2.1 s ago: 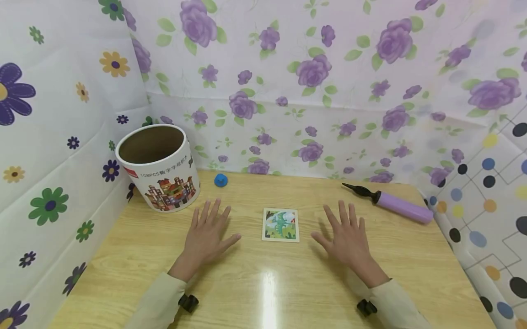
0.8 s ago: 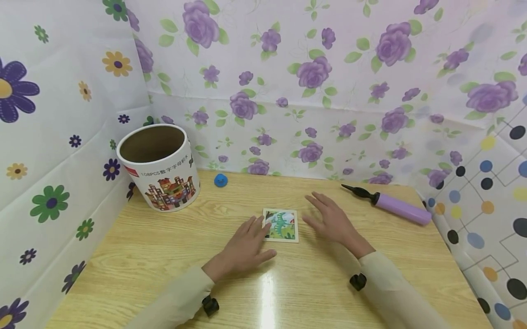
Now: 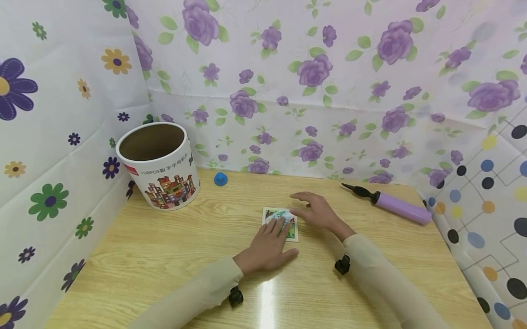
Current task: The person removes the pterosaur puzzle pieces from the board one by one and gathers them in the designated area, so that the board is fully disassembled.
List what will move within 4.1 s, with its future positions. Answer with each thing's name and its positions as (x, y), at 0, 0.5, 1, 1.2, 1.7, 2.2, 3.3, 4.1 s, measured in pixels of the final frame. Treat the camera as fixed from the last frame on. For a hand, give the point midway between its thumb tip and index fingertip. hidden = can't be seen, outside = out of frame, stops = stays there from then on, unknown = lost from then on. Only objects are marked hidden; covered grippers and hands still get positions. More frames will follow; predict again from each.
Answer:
puzzle corner piece with dark foliage: (270, 214) (270, 214) (270, 214) (270, 214) (269, 215) (269, 215) (272, 212) (303, 214)
right hand: (287, 202) (279, 204) (271, 207) (267, 209) (265, 212) (265, 212) (269, 205) (299, 207)

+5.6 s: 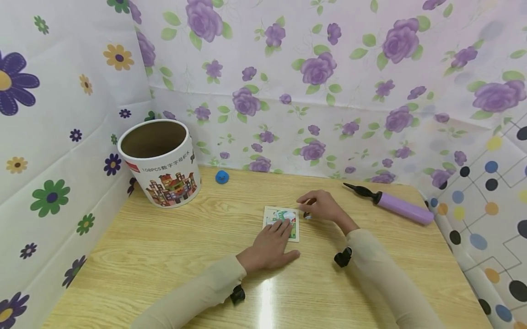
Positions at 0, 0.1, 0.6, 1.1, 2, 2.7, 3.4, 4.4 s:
puzzle edge piece with teal pterosaur head: (281, 214) (281, 214) (281, 214) (280, 214) (280, 214) (280, 214) (289, 210) (319, 215)
right hand: (294, 203) (292, 202) (279, 205) (273, 209) (272, 211) (276, 208) (286, 204) (314, 208)

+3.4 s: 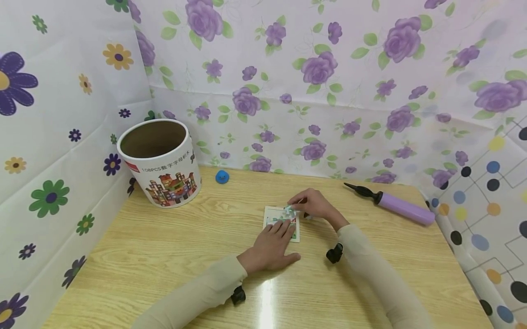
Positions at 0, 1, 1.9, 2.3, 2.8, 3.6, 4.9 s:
puzzle edge piece with teal pterosaur head: (289, 210) (320, 215) stops
right hand: (286, 204) (315, 208) (315, 210) (308, 206) (293, 207) (284, 214) (288, 207)

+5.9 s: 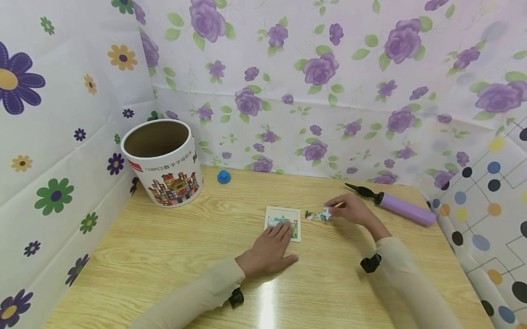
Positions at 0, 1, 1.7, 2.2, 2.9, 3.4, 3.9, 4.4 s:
puzzle corner piece with pale sky and red mark: (327, 213) (336, 218) stops
right hand: (322, 207) (331, 212) (328, 210) (313, 209) (288, 207) (275, 210) (269, 213) (268, 216)

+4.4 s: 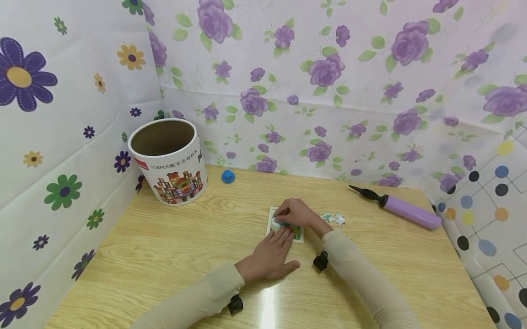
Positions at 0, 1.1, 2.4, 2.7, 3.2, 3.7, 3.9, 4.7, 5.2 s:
pale blue puzzle edge piece: (276, 223) (276, 222) (309, 222) (312, 226) (313, 229) stops
right hand: (272, 216) (270, 217) (304, 216) (307, 220) (307, 223) (307, 223) (306, 222) (292, 216) (282, 215)

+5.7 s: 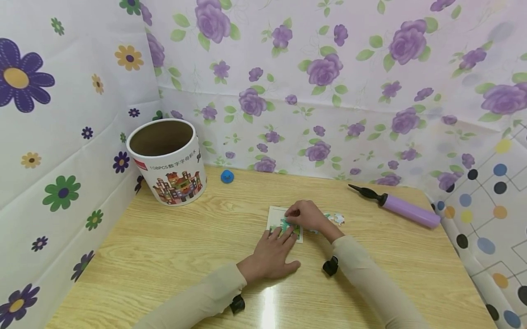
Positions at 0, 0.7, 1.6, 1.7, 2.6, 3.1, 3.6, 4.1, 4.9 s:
cross-shaped teal puzzle piece: (286, 224) (286, 224) (290, 220) (292, 219) (319, 223) (326, 229) stops
right hand: (282, 217) (281, 216) (287, 210) (291, 209) (317, 215) (323, 221) (324, 224) (324, 223) (304, 213)

